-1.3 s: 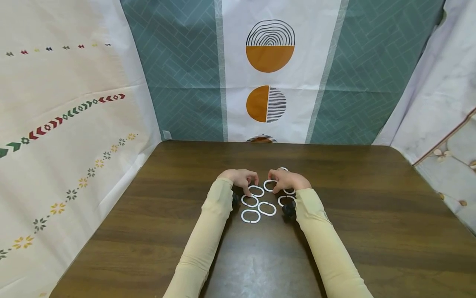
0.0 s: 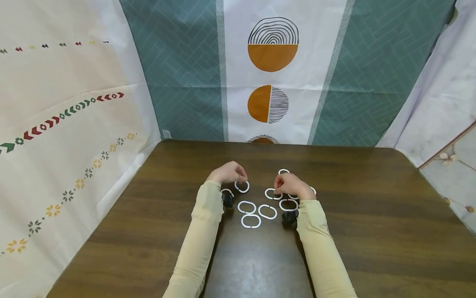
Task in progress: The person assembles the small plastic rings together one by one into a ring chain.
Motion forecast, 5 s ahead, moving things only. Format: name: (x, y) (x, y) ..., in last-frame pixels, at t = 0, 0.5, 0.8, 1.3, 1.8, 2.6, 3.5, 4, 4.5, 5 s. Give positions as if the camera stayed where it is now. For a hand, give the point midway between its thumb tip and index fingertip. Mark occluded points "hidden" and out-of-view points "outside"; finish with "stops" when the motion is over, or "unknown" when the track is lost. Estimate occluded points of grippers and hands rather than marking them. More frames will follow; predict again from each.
white plastic C-ring: (242, 185) (240, 187) (240, 187) (246, 180) (257, 170) (262, 170) (264, 173) (267, 176) (271, 182) (272, 184)
white plastic C-ring: (274, 194) (275, 186) (283, 180) (284, 175) (281, 174) (275, 176) (275, 174) stops
left hand: (243, 181) (241, 183) (241, 184) (245, 176) (250, 172) (256, 171) (259, 174) (260, 178) (263, 178) (265, 178)
right hand: (274, 191) (276, 185) (283, 179) (288, 179) (282, 179) (277, 181) stops

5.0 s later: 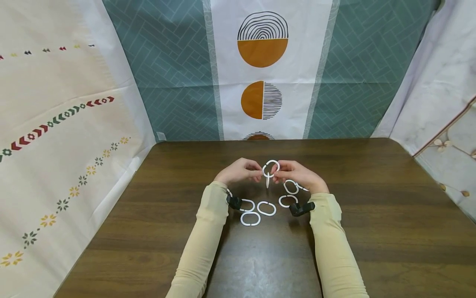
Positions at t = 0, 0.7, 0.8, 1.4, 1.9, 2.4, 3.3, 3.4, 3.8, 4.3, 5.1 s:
white plastic C-ring: (291, 187) (291, 187) (291, 187) (290, 189) (285, 191) (285, 174) (274, 159) (273, 159) (268, 161) (269, 163) (276, 163)
right hand: (272, 175) (284, 177) (284, 180) (284, 185) (285, 184) (286, 169) (278, 161) (276, 161) (272, 164) (273, 164) (277, 157)

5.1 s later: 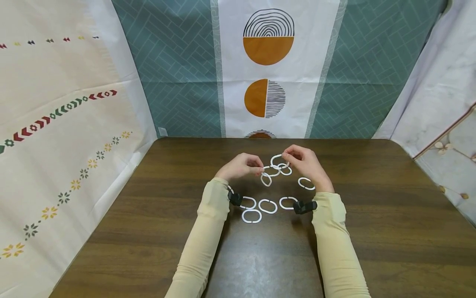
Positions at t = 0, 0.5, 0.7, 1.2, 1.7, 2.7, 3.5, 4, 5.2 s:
white plastic C-ring: (271, 171) (265, 177) (263, 177) (265, 173) (268, 169) (268, 172) (269, 170) (269, 171) (268, 178)
white plastic C-ring: (280, 161) (269, 166) (267, 166) (267, 161) (268, 157) (270, 160) (270, 159) (273, 160) (272, 169)
white plastic C-ring: (285, 169) (285, 169) (285, 169) (285, 169) (285, 172) (283, 168) (283, 157) stops
left hand: (262, 171) (264, 163) stops
right hand: (280, 156) (270, 160) (268, 161) (282, 165) (285, 178) (288, 167) (288, 158) (284, 157) (284, 151)

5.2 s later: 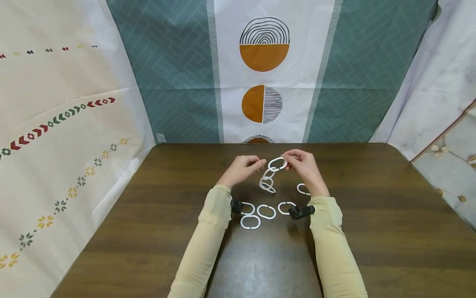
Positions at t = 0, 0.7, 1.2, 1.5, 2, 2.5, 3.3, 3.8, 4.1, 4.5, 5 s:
white plastic C-ring: (266, 182) (266, 191) stops
white plastic C-ring: (269, 174) (269, 181) (266, 182) stops
white plastic C-ring: (305, 190) (305, 190) (305, 190) (305, 190) (306, 190) (309, 188) (292, 176) (282, 176) (280, 177) stops
right hand: (281, 155) (276, 160) (284, 163) (294, 179) (299, 190) (300, 184) (294, 172) (282, 173) stops

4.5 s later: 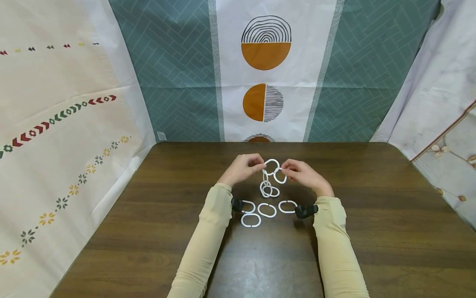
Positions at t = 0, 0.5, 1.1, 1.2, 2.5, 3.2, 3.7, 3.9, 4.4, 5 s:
white plastic C-ring: (271, 167) (272, 168) (273, 167) (273, 167) (264, 175) (264, 171) stops
white plastic C-ring: (280, 175) (279, 176) (275, 173) (275, 172) (267, 167) (266, 160) stops
white plastic C-ring: (288, 207) (288, 207) (288, 207) (288, 207) (288, 207) (288, 207) (288, 207) (288, 204) (282, 196) (269, 155)
right hand: (280, 172) (279, 172) (279, 170) (279, 169) (272, 168) (272, 180) (280, 205) (283, 206) (279, 192) (272, 161)

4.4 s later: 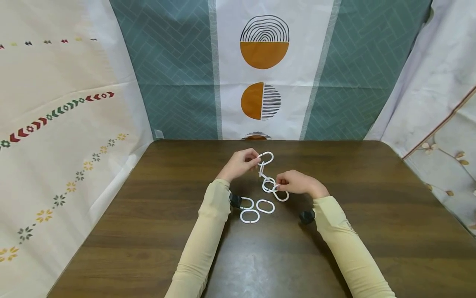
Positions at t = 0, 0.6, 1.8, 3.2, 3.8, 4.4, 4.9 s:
white plastic C-ring: (269, 184) (269, 185) (269, 184) (269, 184) (269, 184) (267, 185) (259, 179)
white plastic C-ring: (265, 177) (264, 177) (264, 176) (266, 179) (265, 180) (262, 177) (251, 171)
white plastic C-ring: (261, 170) (260, 169) (262, 167) (271, 176) (267, 179) (259, 170) (250, 163)
white plastic C-ring: (266, 159) (264, 159) (264, 158) (275, 168) (268, 173) (260, 160) (251, 154)
white plastic C-ring: (280, 193) (268, 153) (268, 150) (275, 156) (268, 161) (259, 147) (248, 141)
left hand: (258, 161) (257, 160) (261, 162) (262, 163) (262, 164) (254, 152) (245, 147)
right hand: (277, 189) (271, 158) (269, 158) (276, 151) (269, 157) (268, 184) (271, 201)

